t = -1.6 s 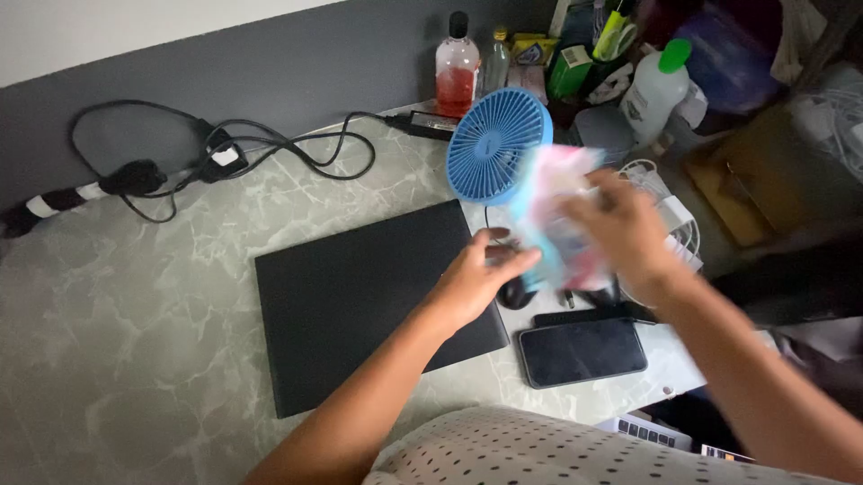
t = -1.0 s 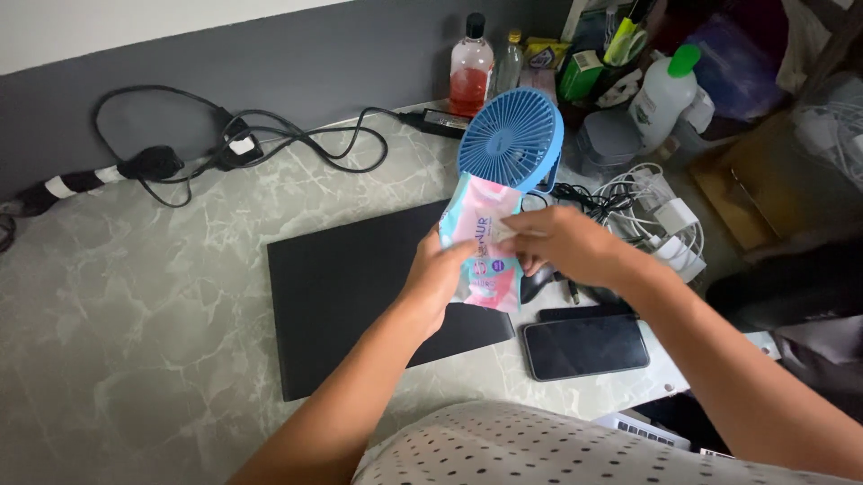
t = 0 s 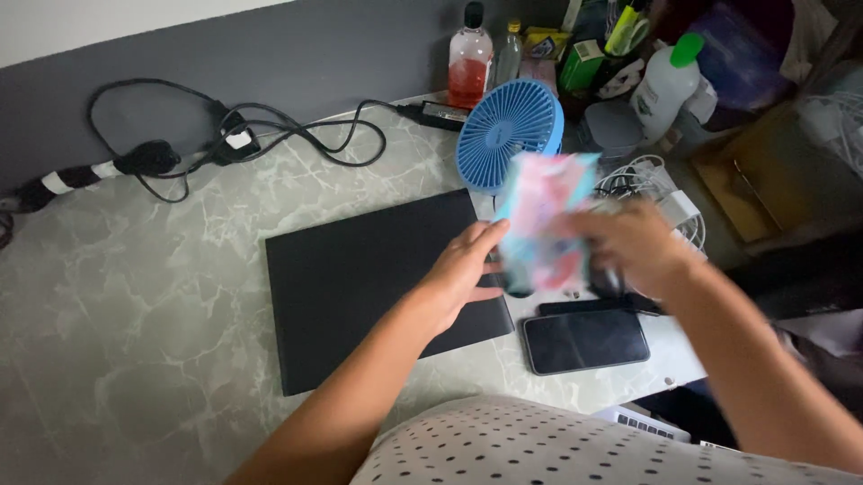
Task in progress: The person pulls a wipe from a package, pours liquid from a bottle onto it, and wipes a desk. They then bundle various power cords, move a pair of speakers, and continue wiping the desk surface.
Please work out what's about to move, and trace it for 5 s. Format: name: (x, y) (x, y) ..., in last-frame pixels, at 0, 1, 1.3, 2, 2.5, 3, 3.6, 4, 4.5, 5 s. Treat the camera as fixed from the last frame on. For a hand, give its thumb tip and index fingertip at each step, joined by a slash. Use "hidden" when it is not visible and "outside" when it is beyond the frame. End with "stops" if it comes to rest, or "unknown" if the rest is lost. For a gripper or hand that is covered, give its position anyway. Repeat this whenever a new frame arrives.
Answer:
pink and blue wipes package: (546, 222) (693, 197) (683, 176) stops
white wipe: hidden hidden hidden outside outside outside outside outside (138, 377) (368, 264)
left hand: (503, 228)/(508, 232) (476, 248)/(479, 244) (479, 269)/(479, 253) outside outside outside outside outside (135, 379)/(171, 372) (376, 260)/(390, 266)
right hand: (575, 226)/(567, 234) (698, 167)/(704, 140) (512, 291)/(492, 254) outside outside outside outside outside (76, 434)/(132, 390) (585, 118)/(596, 113)

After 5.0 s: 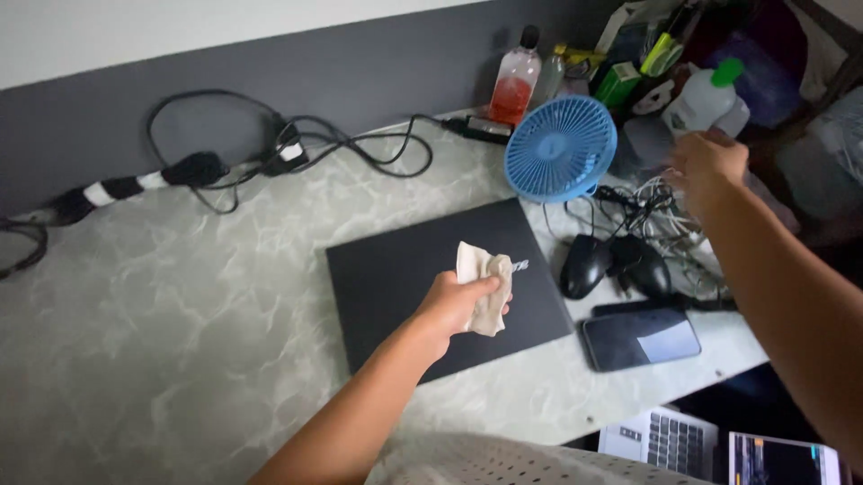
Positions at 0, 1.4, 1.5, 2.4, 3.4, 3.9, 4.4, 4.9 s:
white wipe: (484, 286) (466, 213) (428, 230) (64, 376) (140, 395) (166, 393) (154, 384) (178, 389)
white bottle with green cap: (704, 105) (546, 257) (504, 321) outside (208, 413) (188, 415) (168, 450) (146, 473)
left hand: (497, 282)/(505, 288) (487, 203)/(486, 216) (458, 240)/(457, 226) (40, 389)/(90, 363) (149, 413)/(167, 394) (152, 404)/(178, 382) (140, 398)/(165, 373) (154, 402)/(180, 376)
right hand: (681, 141)/(688, 136) (528, 261)/(549, 191) (471, 307)/(478, 263) (109, 439)/(129, 473) outside/(131, 382) (61, 483)/(136, 385) outside/(136, 402) (108, 484)/(114, 357)

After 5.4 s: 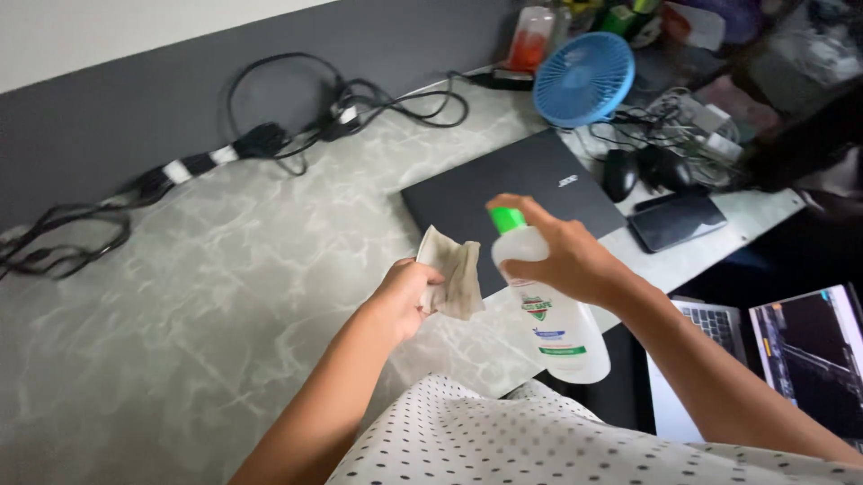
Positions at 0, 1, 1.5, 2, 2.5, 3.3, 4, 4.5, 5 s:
white wipe: (452, 273) (639, 150) (640, 122) (634, 125) (497, 279) outside (174, 330) (82, 367) outside
white bottle with green cap: (549, 299) (748, 17) (724, 26) (749, 12) hidden hidden hidden hidden hidden
left hand: (440, 275)/(449, 263) (594, 183)/(602, 181) (597, 148)/(596, 153) (581, 146)/(582, 146) (436, 265)/(439, 268) outside (110, 470)/(131, 480) outside/(20, 450) outside
right hand: (506, 272)/(494, 202) (739, 18)/outside (709, 29)/outside (609, 113)/(590, 124) (462, 258)/(445, 269) outside (209, 312)/(211, 300) (145, 376)/(134, 340) (77, 383)/(44, 360)

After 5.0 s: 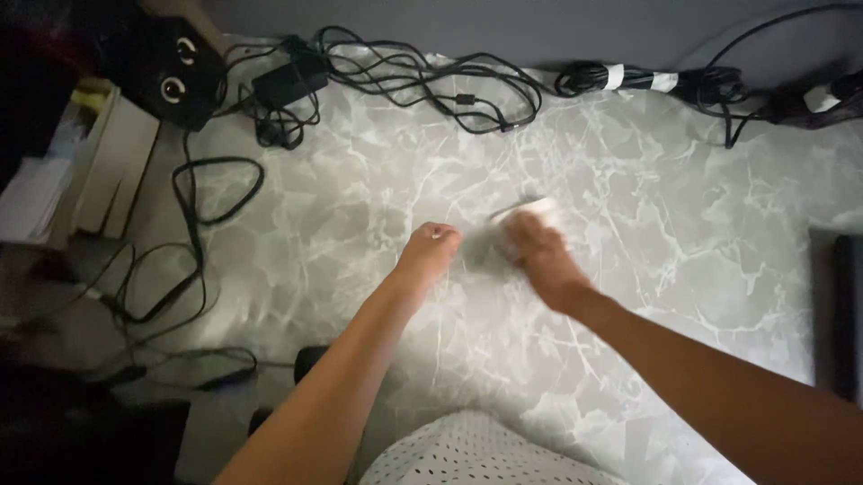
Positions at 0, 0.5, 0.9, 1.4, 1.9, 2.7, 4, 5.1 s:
black power adapter with cord: (290, 81) (290, 81) (290, 81) (304, 66) (291, 85) (291, 82) (299, 91) (343, 121)
left hand: (456, 237)/(454, 234) (454, 158)/(455, 126) (468, 131)/(465, 121) (427, 159)/(421, 165) (372, 192)/(368, 179) (374, 190)/(346, 172) (362, 206)/(354, 211) (352, 137)/(351, 93)
right hand: (518, 262)/(506, 223) (485, 269)/(491, 217) (502, 199)/(525, 163) (467, 167)/(472, 133) (486, 77)/(481, 64) (448, 143)/(444, 154) (448, 179)/(438, 180) (458, 179)/(450, 178)

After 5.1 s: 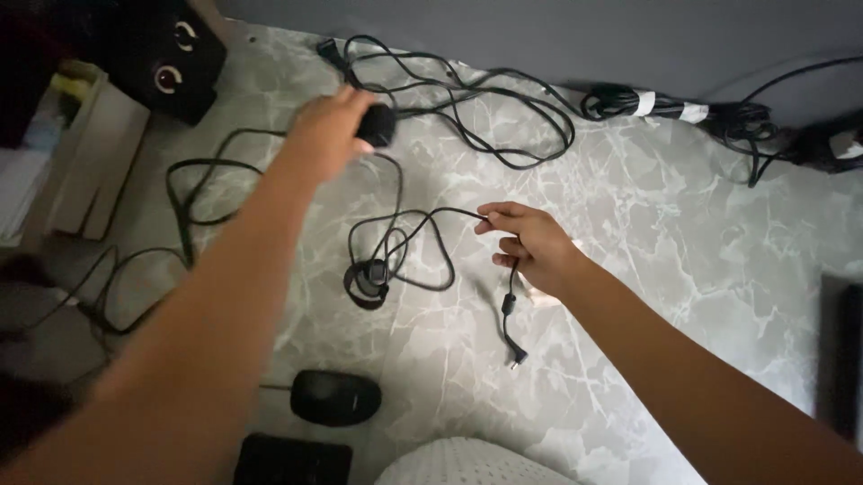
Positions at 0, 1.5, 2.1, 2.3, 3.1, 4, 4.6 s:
black power adapter with cord: (353, 124) outside outside stops
black extension cord with white tape: (670, 108) (670, 108) (670, 108) (670, 108) (683, 120) outside outside
left hand: (370, 152)/(373, 100) (501, 478)/(533, 469) (504, 341)/(499, 336) (493, 277)/(494, 269) (488, 131)/(488, 87) outside/(835, 121) outside
right hand: (495, 217)/(483, 213) (625, 447)/(613, 415) (566, 318)/(568, 280) (551, 308)/(546, 267) (669, 139)/(671, 91) outside outside

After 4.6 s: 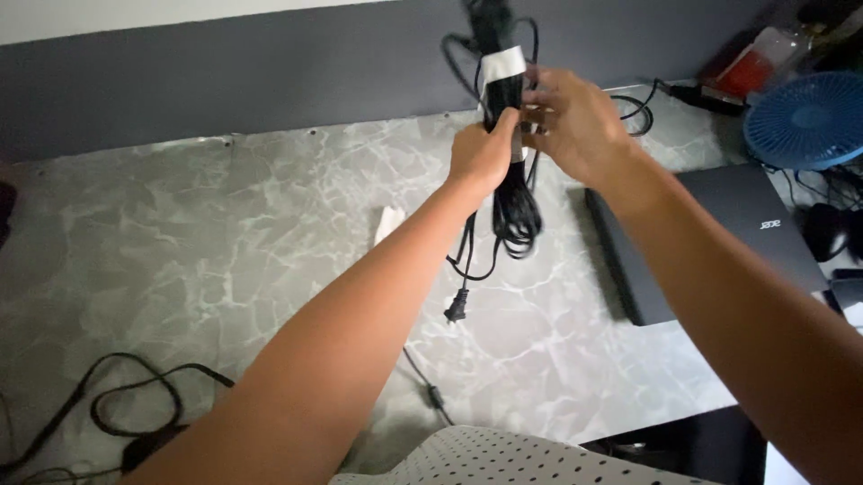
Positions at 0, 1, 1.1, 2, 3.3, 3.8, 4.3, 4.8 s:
black extension cord with white tape: (507, 121) (461, 226) (468, 221) (483, 216) (490, 220) (485, 222) (473, 227) (505, 212)
black laptop charger cord with plug: (631, 112) (592, 111) (596, 113) (624, 109) (585, 131) (581, 139) (578, 149) (578, 149)
left hand: (516, 108)/(510, 144) (485, 228)/(425, 231) (487, 225)/(421, 217) (562, 125)/(551, 150) (445, 154)/(459, 166) (424, 209)/(443, 215) (419, 269)/(436, 288) (422, 235)/(448, 252)
right hand: (547, 78)/(524, 79) (502, 135)/(506, 145) (512, 139)/(513, 144) (582, 144)/(589, 143) (595, 145)/(582, 142) (569, 178)/(560, 170) (451, 264)/(489, 228) (498, 215)/(496, 215)

